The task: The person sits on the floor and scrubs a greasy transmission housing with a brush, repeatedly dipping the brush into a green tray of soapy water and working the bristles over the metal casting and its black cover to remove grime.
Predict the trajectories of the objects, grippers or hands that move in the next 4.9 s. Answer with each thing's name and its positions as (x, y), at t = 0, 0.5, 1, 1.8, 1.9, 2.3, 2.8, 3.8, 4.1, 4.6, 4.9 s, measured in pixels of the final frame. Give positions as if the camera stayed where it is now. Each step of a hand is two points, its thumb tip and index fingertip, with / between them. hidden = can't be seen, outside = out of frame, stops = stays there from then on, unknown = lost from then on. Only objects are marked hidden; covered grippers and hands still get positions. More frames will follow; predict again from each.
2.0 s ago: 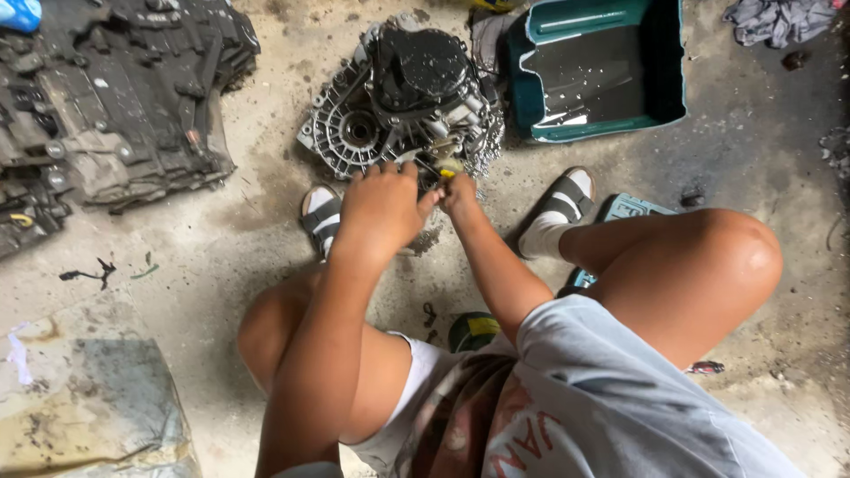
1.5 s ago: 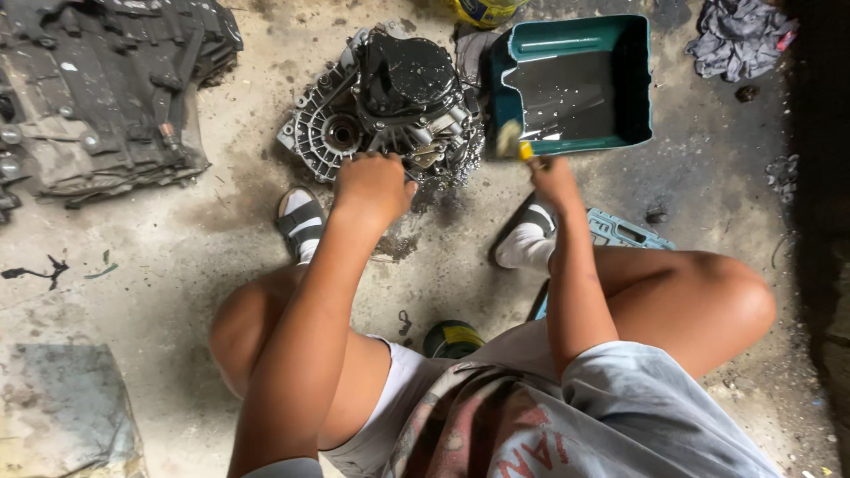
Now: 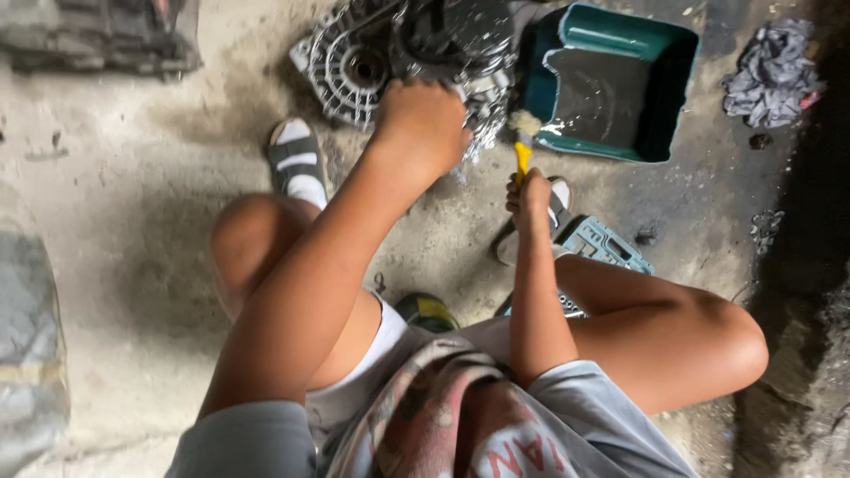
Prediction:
yellow-handled paintbrush: (523, 150) hidden hidden hidden hidden hidden hidden hidden hidden (467, 157) (517, 139)
left hand: (467, 134)/(440, 100) (452, 135)/(427, 97) (437, 138)/(422, 100) (434, 140)/(409, 101) (436, 146)/(412, 108) (429, 133)/(413, 101) (439, 135)/(420, 97) (434, 118)/(423, 91) (434, 127)/(424, 92) (447, 132)/(419, 94) (445, 126)/(417, 85)
right hand: (529, 161)/(511, 172) (433, 145)/(442, 141) (446, 119)/(438, 132) (447, 132)/(449, 153) (444, 137)/(447, 152) (453, 155)/(447, 161) (441, 133)/(445, 140) (427, 122)/(439, 106) (428, 131)/(435, 117) (447, 154)/(446, 148) (519, 148)/(519, 131)

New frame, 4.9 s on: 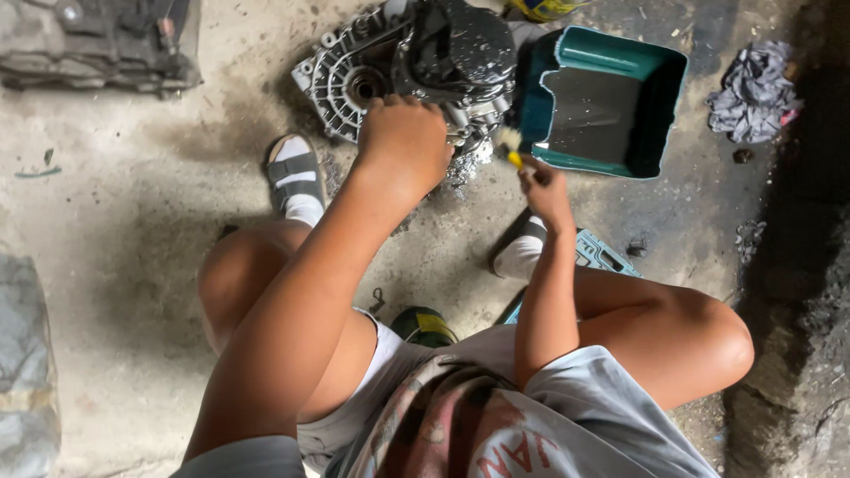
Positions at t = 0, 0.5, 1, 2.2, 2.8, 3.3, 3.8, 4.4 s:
yellow-handled paintbrush: (514, 157) (602, 124) (579, 136) hidden hidden hidden (438, 153) (433, 156)
left hand: (449, 150)/(421, 110) (471, 153)/(459, 121) (475, 148)/(467, 112) (453, 157)/(427, 118) (434, 143)/(419, 105) (439, 156)/(416, 118) (429, 137)/(400, 111) (431, 136)/(402, 109)
right hand: (517, 166)/(516, 149) (601, 115)/(600, 118) (573, 135)/(570, 143) (442, 175)/(449, 179) (445, 133)/(432, 153) (437, 130)/(425, 169) (429, 147)/(427, 163) (433, 154)/(430, 170)

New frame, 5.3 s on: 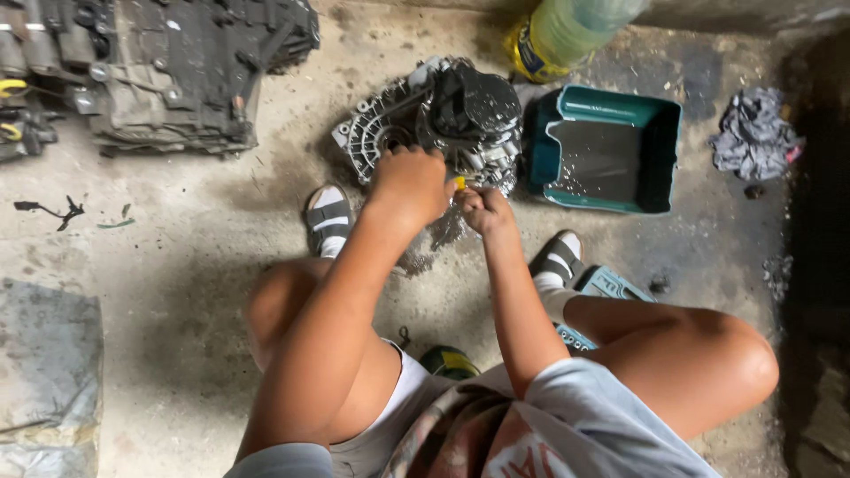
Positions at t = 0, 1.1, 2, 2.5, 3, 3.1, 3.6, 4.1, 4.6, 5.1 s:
left hand: (453, 186)/(428, 162) (455, 176)/(436, 157) (458, 170)/(439, 127) (456, 182)/(434, 150) (459, 174)/(436, 154) (459, 177)/(437, 159) (468, 178)/(444, 161) (473, 173)/(449, 157) (471, 170)/(448, 160) (445, 144)/(421, 122)
right hand: (458, 176)/(450, 174) (475, 161)/(481, 162) (452, 169)/(444, 169) (444, 158)/(442, 162) (447, 143)/(442, 146) (447, 140)/(441, 144) (442, 127)/(438, 131) (440, 150)/(438, 155) (444, 154)/(440, 170) (451, 163)/(447, 156)

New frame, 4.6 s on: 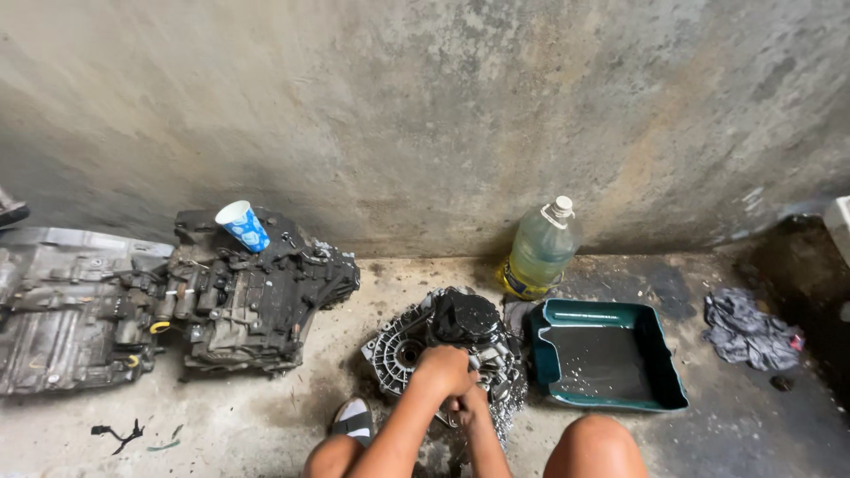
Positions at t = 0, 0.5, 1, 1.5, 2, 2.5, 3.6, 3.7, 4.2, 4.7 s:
yellow-handled paintbrush: hidden (457, 385) (456, 379) (456, 388) (452, 380) (453, 391) (454, 391) (449, 436) (448, 454) (451, 440)
left hand: (474, 377)/(456, 370) (448, 354)/(430, 340) (417, 352)/(400, 337) (418, 349)/(401, 339) (423, 352)/(406, 336) (435, 351)/(418, 343) (455, 350)/(435, 347) (454, 354)/(436, 349) (449, 360)/(431, 350) (450, 365)/(431, 350)
right hand: (454, 367)/(452, 381) (460, 374)/(456, 368) (458, 385)/(451, 385) (458, 380)/(451, 381) (445, 379)/(439, 381) (455, 386)/(448, 386) (475, 372)/(467, 372) (471, 384)/(463, 385) (445, 465)/(450, 471) (439, 441)/(442, 447)

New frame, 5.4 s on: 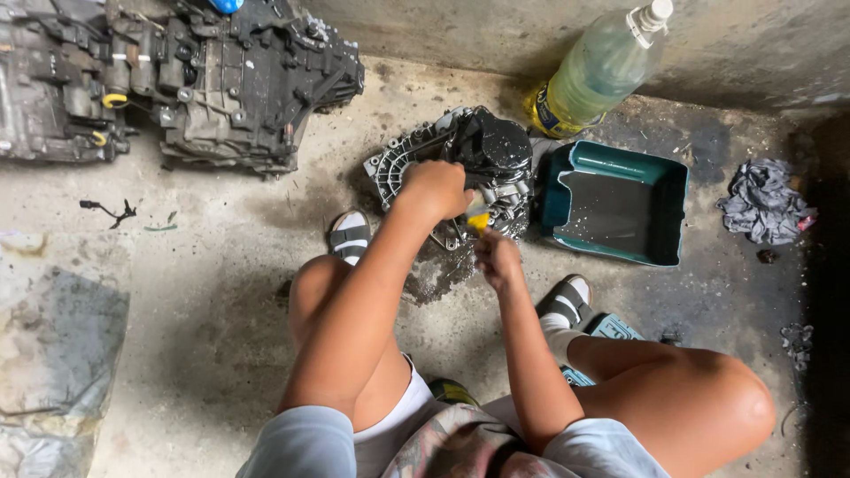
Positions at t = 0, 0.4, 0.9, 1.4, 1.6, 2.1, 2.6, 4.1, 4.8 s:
yellow-handled paintbrush: (478, 220) (477, 212) (474, 221) (483, 215) (515, 218) (526, 212) (526, 211) (518, 207) (507, 218)
left hand: (471, 196)/(450, 186) (473, 193)/(451, 177) (467, 196)/(445, 186) (469, 196)/(450, 179) (474, 195)/(453, 180) (476, 202)/(454, 189) (478, 206)/(458, 192) (465, 217)/(446, 201) (454, 220)/(439, 198)
right hand: (485, 226)/(477, 231) (481, 217)/(477, 221) (477, 228)/(473, 223) (486, 228)/(479, 233) (520, 228)/(511, 226) (526, 216)/(525, 208) (519, 216)/(518, 213) (523, 223)/(529, 228) (507, 228)/(511, 224)

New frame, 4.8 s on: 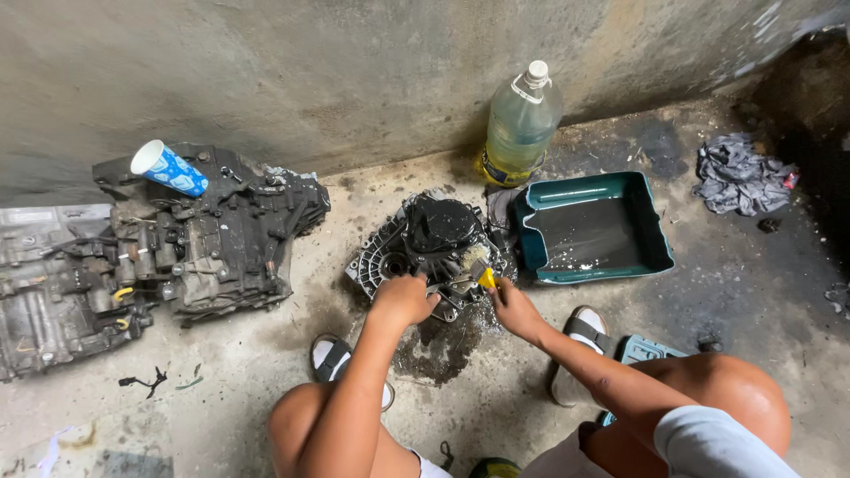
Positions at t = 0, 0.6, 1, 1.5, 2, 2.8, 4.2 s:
yellow-handled paintbrush: (486, 278) (495, 266) (494, 261) (490, 261) (502, 255) (624, 209) (579, 205)
left hand: (436, 297)/(418, 281) (428, 314)/(411, 308) (419, 312)/(403, 301) (431, 305)/(411, 301) (425, 304)/(408, 302) (408, 330)/(390, 315) (417, 297)/(398, 293)
right hand: (492, 286)/(497, 280) (500, 282)/(499, 282) (501, 274)/(500, 274) (501, 269)/(502, 270) (507, 268)/(507, 266) (630, 223)/(634, 218) (591, 212)/(588, 216)

